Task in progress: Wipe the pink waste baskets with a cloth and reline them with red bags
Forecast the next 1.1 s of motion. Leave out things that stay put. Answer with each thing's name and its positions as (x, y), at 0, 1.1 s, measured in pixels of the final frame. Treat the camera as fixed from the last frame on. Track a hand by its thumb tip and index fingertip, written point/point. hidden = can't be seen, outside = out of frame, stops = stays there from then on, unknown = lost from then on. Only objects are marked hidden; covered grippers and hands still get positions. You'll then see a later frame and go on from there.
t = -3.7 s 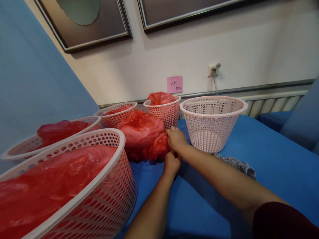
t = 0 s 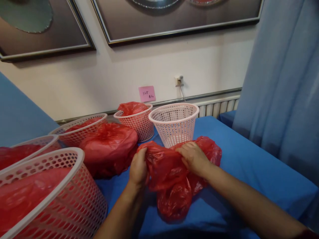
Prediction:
red plastic bag: (175, 174) (178, 150)
left hand: (145, 146)/(151, 146) (122, 161)/(115, 160)
right hand: (184, 157)/(175, 152) (209, 140)/(207, 138)

